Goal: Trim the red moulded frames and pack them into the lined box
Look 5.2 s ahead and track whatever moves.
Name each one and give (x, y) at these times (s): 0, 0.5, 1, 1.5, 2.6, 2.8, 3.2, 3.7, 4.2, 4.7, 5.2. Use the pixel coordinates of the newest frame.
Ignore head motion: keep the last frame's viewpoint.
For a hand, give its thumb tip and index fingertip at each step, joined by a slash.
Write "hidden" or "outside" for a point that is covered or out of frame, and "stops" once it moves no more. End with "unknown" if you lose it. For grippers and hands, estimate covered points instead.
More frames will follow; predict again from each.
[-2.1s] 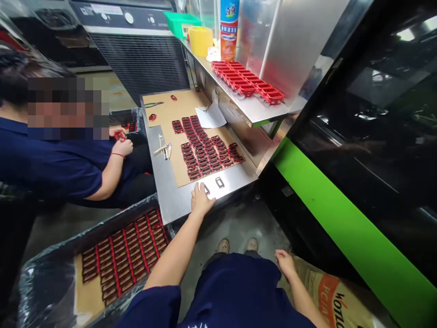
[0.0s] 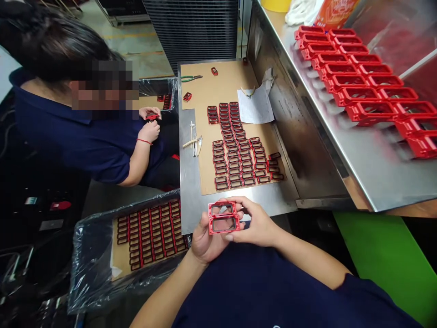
red frame with black rim: (222, 209) (221, 205) (222, 204) (220, 205) (222, 215) (226, 211) (230, 214) (228, 211) (226, 211) (227, 214) (227, 215)
red frame with black rim: (224, 224) (223, 219) (224, 215) (225, 219) (231, 228) (232, 226) (234, 217) (235, 212) (237, 211) stops
left hand: (206, 211)/(228, 200) (206, 206)/(229, 200) (212, 204)/(227, 199) (209, 209)/(223, 207) (218, 241)/(224, 206) (224, 236)/(227, 204) (232, 233)/(231, 203) (233, 222)/(226, 191) (235, 225)/(219, 190) stops
right hand: (227, 239)/(224, 202) (225, 232)/(222, 197) (225, 226)/(227, 195) (227, 229)/(225, 208) (234, 230)/(230, 216) (234, 228)/(231, 215) (234, 220)/(231, 210) (242, 217)/(240, 211) (243, 214)/(234, 211) (246, 215)/(235, 216) (245, 215)/(233, 216)

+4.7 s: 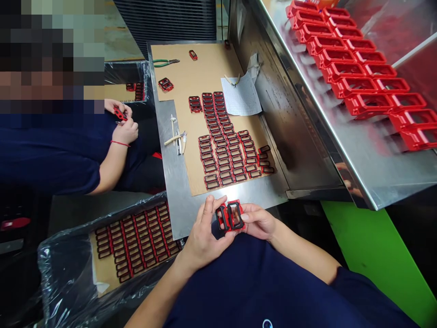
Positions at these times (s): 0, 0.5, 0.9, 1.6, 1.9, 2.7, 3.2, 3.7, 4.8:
red frame with black rim: (222, 219) (222, 220) (223, 221) (219, 194) (195, 136) hidden hidden hidden hidden
red frame with black rim: (234, 216) (234, 216) (231, 216) (223, 191) (197, 134) hidden hidden hidden hidden
plain red moulded frame: (421, 137) (421, 137) (421, 137) (421, 137) (421, 137) (421, 137) (421, 137) (421, 137) (275, 244)
left hand: (232, 230)/(210, 194) (231, 229)/(211, 197) (229, 227)/(229, 198) (224, 195)/(223, 179) (203, 135)/(197, 131) (206, 123)/(197, 125) (230, 170)/(230, 167) (230, 204)/(232, 206) (262, 263)/(271, 230)
right hand: (242, 218)/(231, 220) (242, 218)/(229, 219) (237, 221)/(227, 221) (240, 200)/(237, 204) (249, 201)/(250, 204) (247, 197)/(248, 200) (248, 199)/(248, 199) (286, 231)/(282, 228) (283, 233)/(269, 241)

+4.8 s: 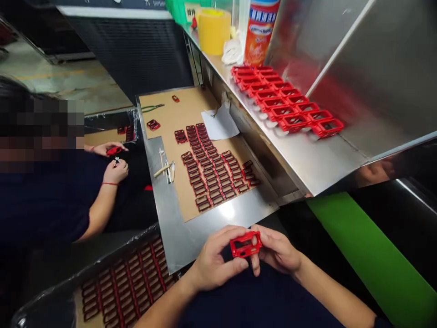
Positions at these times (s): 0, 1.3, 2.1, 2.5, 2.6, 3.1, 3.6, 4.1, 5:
plain red moulded frame: (246, 244) (232, 224) (232, 224) (233, 227) (232, 226) (231, 223) (229, 221) (228, 220) (227, 224)
left hand: (245, 269)/(248, 234) (231, 244)/(229, 221) (224, 242)/(222, 218) (223, 242)/(222, 218) (221, 241)/(221, 218) (224, 237)/(225, 222) (224, 241)/(223, 222) (226, 246)/(222, 225) (235, 257)/(217, 246)
right hand: (261, 236)/(254, 248) (243, 218)/(237, 231) (245, 230)/(240, 233) (242, 237)/(242, 236) (242, 237)/(241, 238) (243, 227)/(236, 239) (241, 226)/(238, 242) (240, 223)/(234, 239) (233, 217)/(230, 238)

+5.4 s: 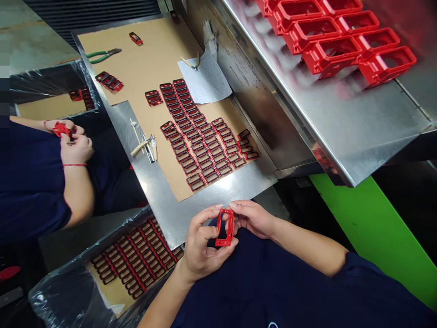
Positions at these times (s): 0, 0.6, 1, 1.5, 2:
plain red moulded frame: (225, 228) (227, 223) (228, 221) (227, 219) (228, 218)
left hand: (231, 236)/(220, 237) (231, 232)/(223, 229) (230, 231)/(222, 226) (230, 230)/(220, 222) (227, 226)/(220, 217)
right hand: (230, 204)/(225, 219) (234, 202)/(227, 216) (236, 202)/(230, 214) stops

